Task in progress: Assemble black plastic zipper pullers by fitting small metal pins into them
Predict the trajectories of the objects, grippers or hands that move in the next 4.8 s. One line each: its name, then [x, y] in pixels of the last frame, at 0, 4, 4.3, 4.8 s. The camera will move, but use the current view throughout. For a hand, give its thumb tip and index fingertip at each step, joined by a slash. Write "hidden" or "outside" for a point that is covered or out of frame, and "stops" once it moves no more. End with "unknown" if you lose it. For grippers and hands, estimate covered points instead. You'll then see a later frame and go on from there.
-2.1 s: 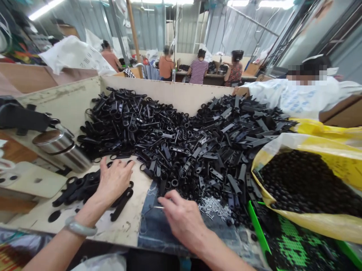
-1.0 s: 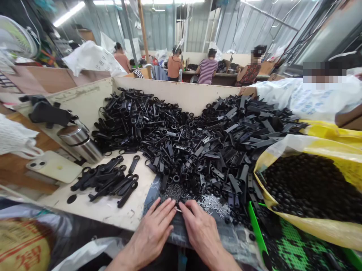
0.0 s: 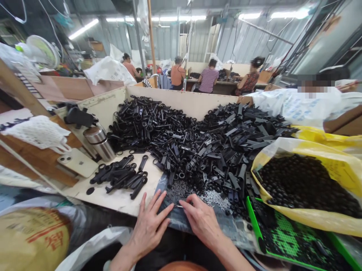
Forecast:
black plastic puller with ring end: hidden [171, 204] [183, 201] [199, 208]
left hand: [163, 216]/[174, 203] [175, 190]/[178, 195] [187, 190]/[190, 190] [205, 196]/[205, 195]
right hand: [189, 208]/[180, 203] [195, 175]/[194, 170] [207, 170]/[202, 172] [209, 203]/[203, 198]

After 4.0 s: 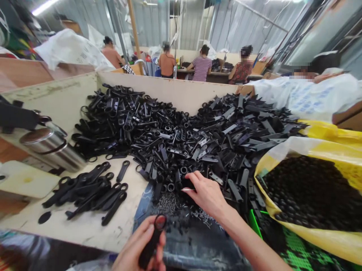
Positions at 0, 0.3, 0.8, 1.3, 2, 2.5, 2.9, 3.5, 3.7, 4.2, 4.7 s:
black plastic puller with ring end: [152, 241] [170, 234] [191, 246] [194, 258] [193, 262] [196, 263] [187, 269] outside outside outside outside
thin metal rod tool: hidden hidden hidden [238, 257] outside outside [218, 267] [197, 250] [196, 253] hidden hidden
left hand: [158, 221]/[165, 219] [176, 218]/[180, 211] [200, 231]/[201, 219] [196, 246]/[201, 236] [205, 264]/[209, 256] [204, 256]/[209, 256] outside/[197, 267] outside/[181, 257] outside/[180, 258] outside/[184, 269] outside
right hand: [187, 186]/[186, 179] [202, 184]/[196, 185] [206, 237]/[197, 227] [205, 243]/[199, 242] [209, 256]/[201, 254] [208, 262]/[201, 251] [193, 262]/[184, 248] [178, 250]/[168, 247] [177, 258]/[167, 251] [180, 269]/[169, 251] outside/[158, 262]

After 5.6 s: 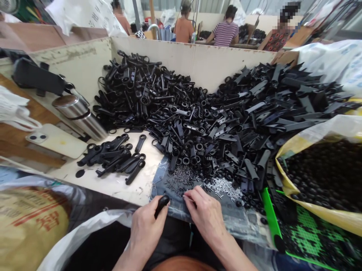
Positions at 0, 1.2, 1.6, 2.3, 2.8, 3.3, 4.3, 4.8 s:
black plastic puller with ring end: [161, 206] [181, 208] [191, 205] [188, 210] [190, 211] [184, 210] [184, 208] [183, 206]
thin metal rod tool: hidden [222, 217] [232, 216] [214, 217] [208, 219] [202, 216] [193, 211] [190, 209]
left hand: [166, 202]/[167, 204] [201, 204]/[192, 210] [207, 203]/[198, 209] [196, 218]/[190, 201] [197, 218]/[195, 214] [191, 208]/[189, 214] [190, 205]/[189, 213] [190, 203]/[190, 210]
right hand: [187, 193]/[184, 198] [199, 210]/[195, 212] [207, 210]/[204, 208] [199, 208]/[195, 210] [198, 212]/[195, 220] [206, 221]/[196, 204] [206, 218]/[193, 210] [203, 216]/[191, 207]

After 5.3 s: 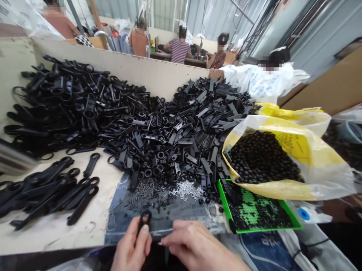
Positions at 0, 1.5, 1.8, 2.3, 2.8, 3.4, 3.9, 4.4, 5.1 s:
black plastic puller with ring end: [144, 224] [146, 213] [147, 216] [148, 212] [157, 221] [152, 234] [138, 224] [126, 225] [29, 200]
thin metal rod tool: [161, 243] hidden hidden hidden hidden hidden hidden hidden [130, 185]
left hand: [150, 222]/[148, 219] [146, 208]/[152, 202] [146, 207]/[153, 203] [153, 207]/[156, 204] [157, 233]/[153, 214] [153, 240]/[162, 222] [141, 219]/[148, 214] [119, 222]/[128, 213] [53, 197]/[50, 184]
right hand: [171, 238]/[165, 238] [158, 229]/[150, 217] [159, 230]/[150, 218] [157, 233]/[150, 218] [148, 229]/[149, 225] [152, 235]/[151, 233] [162, 217]/[160, 211] [124, 244]/[119, 227] [133, 186]/[133, 187]

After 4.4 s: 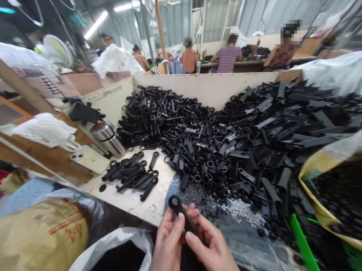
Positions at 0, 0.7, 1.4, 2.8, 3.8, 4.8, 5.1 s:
black plastic puller with ring end: [183, 215] [128, 173] hidden hidden hidden hidden hidden
black plastic puller with ring end: hidden hidden [171, 214] [200, 245] [203, 255] [209, 264] [213, 269]
thin metal rod tool: hidden [181, 183] [192, 178] hidden hidden hidden hidden
left hand: [180, 210]/[183, 206] [137, 176]/[136, 166] [171, 195]/[182, 197] [207, 251]/[209, 234] [212, 258]/[217, 263] [217, 270]/[222, 268] outside/[216, 252]
right hand: [184, 231]/[176, 215] [183, 184]/[183, 185] [197, 182]/[193, 177] [208, 250]/[207, 244] [219, 265]/[207, 247] outside/[212, 255] outside/[213, 250]

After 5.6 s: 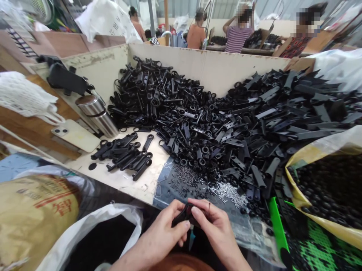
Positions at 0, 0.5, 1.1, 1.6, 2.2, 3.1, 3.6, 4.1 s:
black plastic puller with ring end: [182, 216] [182, 220] [182, 223] [157, 199] [157, 198] [158, 198] [168, 202] [183, 199]
thin metal rod tool: [209, 209] [200, 208] [202, 212] [207, 211] [203, 213] [191, 197] [202, 201] [218, 211]
left hand: [190, 222]/[190, 213] [193, 223]/[182, 208] [187, 223]/[186, 221] [163, 196]/[163, 199] [164, 195]/[163, 198] [173, 193]/[171, 202] [185, 199]/[180, 207] [198, 200]/[193, 207]
right hand: [193, 208]/[186, 200] [189, 212]/[181, 203] [191, 222]/[185, 211] [198, 206]/[194, 211] [194, 206]/[188, 211] [177, 194]/[174, 199] [186, 200]/[183, 206] [201, 205]/[196, 207]

